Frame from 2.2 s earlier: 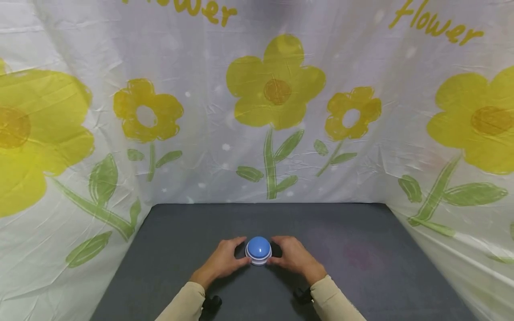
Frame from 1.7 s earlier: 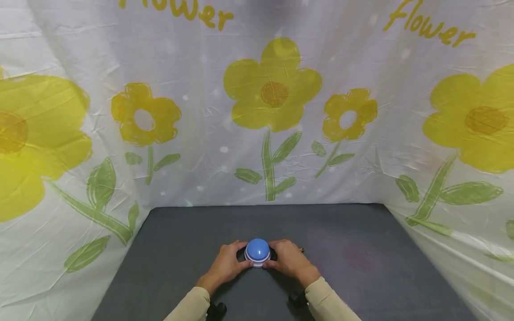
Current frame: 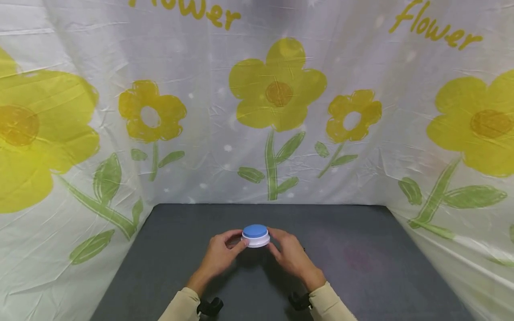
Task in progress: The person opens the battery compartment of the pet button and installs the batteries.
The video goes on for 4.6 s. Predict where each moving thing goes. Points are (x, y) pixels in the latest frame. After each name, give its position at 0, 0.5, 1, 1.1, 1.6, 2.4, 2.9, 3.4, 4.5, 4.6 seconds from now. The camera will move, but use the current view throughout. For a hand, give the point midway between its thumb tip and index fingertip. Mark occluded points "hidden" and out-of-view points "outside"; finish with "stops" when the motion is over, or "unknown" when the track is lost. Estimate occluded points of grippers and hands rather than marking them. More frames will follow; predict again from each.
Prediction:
blue and white pet button: (255, 235) (257, 229) (257, 225) (257, 224) (257, 228) (254, 236) (254, 245) (253, 252) stops
white battery cover: hidden hidden hidden hidden (257, 222) (255, 230) (254, 239) (252, 246) stops
left hand: (243, 235) (242, 229) (240, 225) (240, 225) (243, 228) (241, 232) (241, 242) (240, 250) (239, 254) (239, 254)
right hand: (263, 235) (262, 230) (261, 226) (262, 225) (262, 225) (259, 231) (258, 242) (258, 252) (261, 250) (262, 245)

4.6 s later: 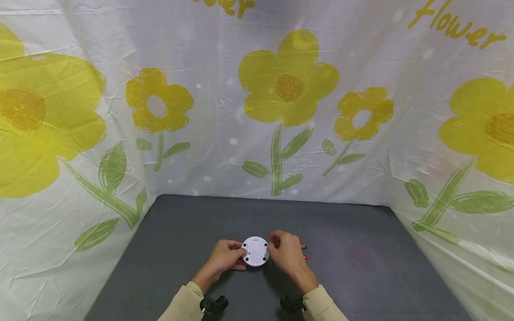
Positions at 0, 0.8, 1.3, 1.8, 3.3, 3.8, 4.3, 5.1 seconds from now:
white battery cover: (255, 244) (254, 245) (254, 245) (255, 245) (258, 238) (282, 233) (307, 240) (320, 256)
right hand: (265, 240) (250, 242) (248, 242) (248, 243) (252, 233) (277, 227) (301, 236) (315, 251)

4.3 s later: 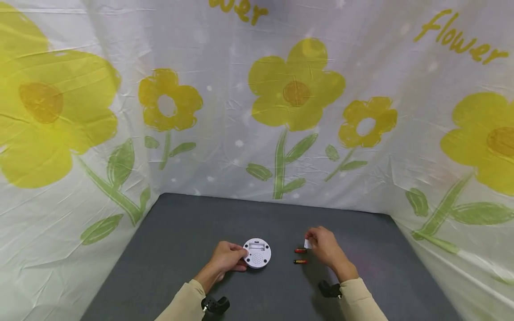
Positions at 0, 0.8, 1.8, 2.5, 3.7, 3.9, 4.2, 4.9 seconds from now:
white battery cover: (308, 243) (321, 260) hidden hidden hidden hidden hidden (326, 263)
red and black battery: (300, 251) (300, 251) (300, 251) (299, 251) (294, 244) (290, 242) (285, 241) (269, 241)
right hand: (303, 239) (316, 255) (310, 248) (295, 249) (290, 245) (287, 244) (281, 242) (267, 242)

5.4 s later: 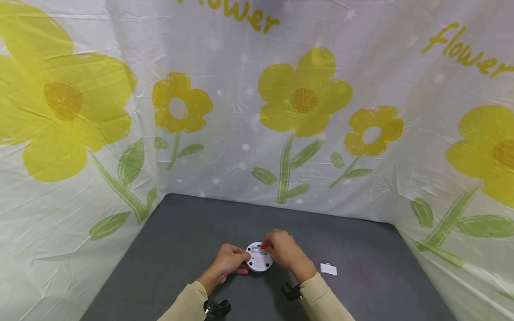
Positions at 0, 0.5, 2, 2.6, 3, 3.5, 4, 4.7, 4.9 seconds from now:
right hand: (262, 247) (258, 247) (265, 244) (262, 247) (261, 247) (262, 249) (262, 249) (277, 246) (282, 249)

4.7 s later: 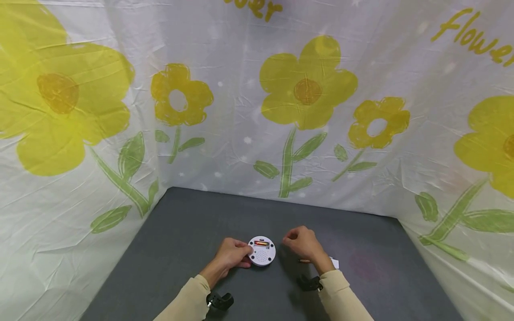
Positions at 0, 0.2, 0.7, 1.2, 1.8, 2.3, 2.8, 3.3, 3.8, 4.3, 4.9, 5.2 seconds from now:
red and black battery: (304, 261) (304, 261) (304, 261) (301, 261) (300, 259) (296, 256) (288, 245) (272, 240) (259, 243) stops
right hand: (279, 241) (284, 243) (293, 251) (296, 257) (298, 258) (294, 255) (283, 245) (267, 240) (256, 239) (250, 241) stops

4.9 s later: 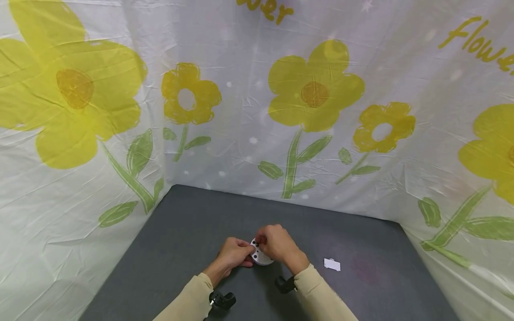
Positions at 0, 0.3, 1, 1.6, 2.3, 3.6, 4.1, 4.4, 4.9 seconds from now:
right hand: (254, 243) (256, 243) (261, 238) (258, 242) (258, 240) (302, 242) (318, 250) (322, 257) (323, 260)

